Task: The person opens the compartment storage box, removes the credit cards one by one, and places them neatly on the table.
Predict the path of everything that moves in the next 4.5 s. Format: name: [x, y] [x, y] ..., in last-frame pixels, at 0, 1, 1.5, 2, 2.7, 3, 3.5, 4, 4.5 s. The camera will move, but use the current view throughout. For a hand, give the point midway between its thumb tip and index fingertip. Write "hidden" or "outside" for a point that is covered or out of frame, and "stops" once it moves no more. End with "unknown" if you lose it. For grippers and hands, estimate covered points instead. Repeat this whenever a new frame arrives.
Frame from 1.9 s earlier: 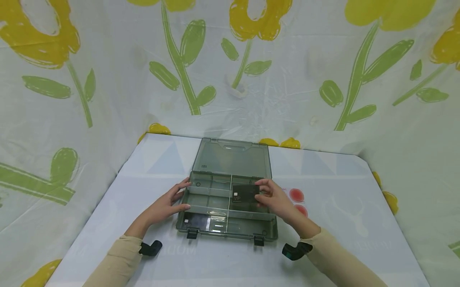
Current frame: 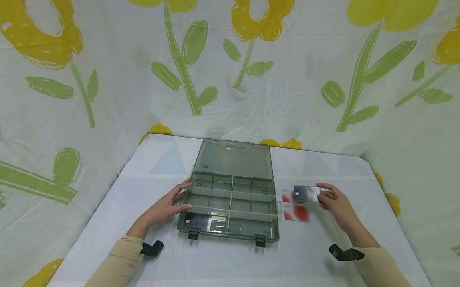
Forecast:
black credit card: [308, 194] [319, 198] stops
right hand: [318, 189] [327, 194] [327, 196] [326, 196] [326, 197] [327, 197] [323, 196] [313, 195] [297, 194]

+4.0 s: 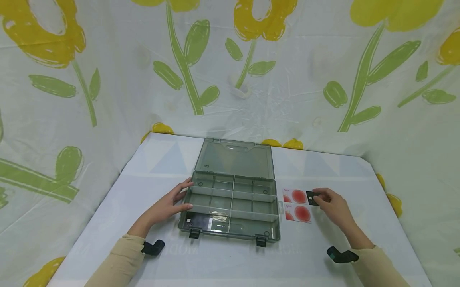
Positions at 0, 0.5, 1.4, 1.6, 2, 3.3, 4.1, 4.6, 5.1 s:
right hand: [314, 195] [298, 194] [270, 196] [263, 196] [249, 199] [209, 218] [207, 226] [205, 220] [206, 219]

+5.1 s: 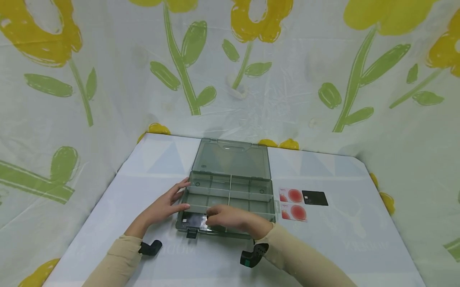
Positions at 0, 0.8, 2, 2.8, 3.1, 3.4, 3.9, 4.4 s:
right hand: [204, 219] [203, 214] [193, 211] [190, 213] [191, 212] [193, 212] [198, 212] [206, 211]

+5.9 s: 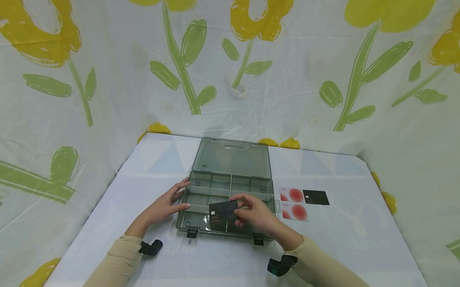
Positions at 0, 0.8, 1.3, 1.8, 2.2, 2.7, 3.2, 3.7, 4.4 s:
black credit card: [224, 213] [245, 209] [261, 208] [282, 207] [298, 207] [314, 209] [320, 212] stops
right hand: [230, 207] [253, 204] [270, 203] [290, 201] [306, 201] [323, 204] [329, 207] [330, 209] [329, 211]

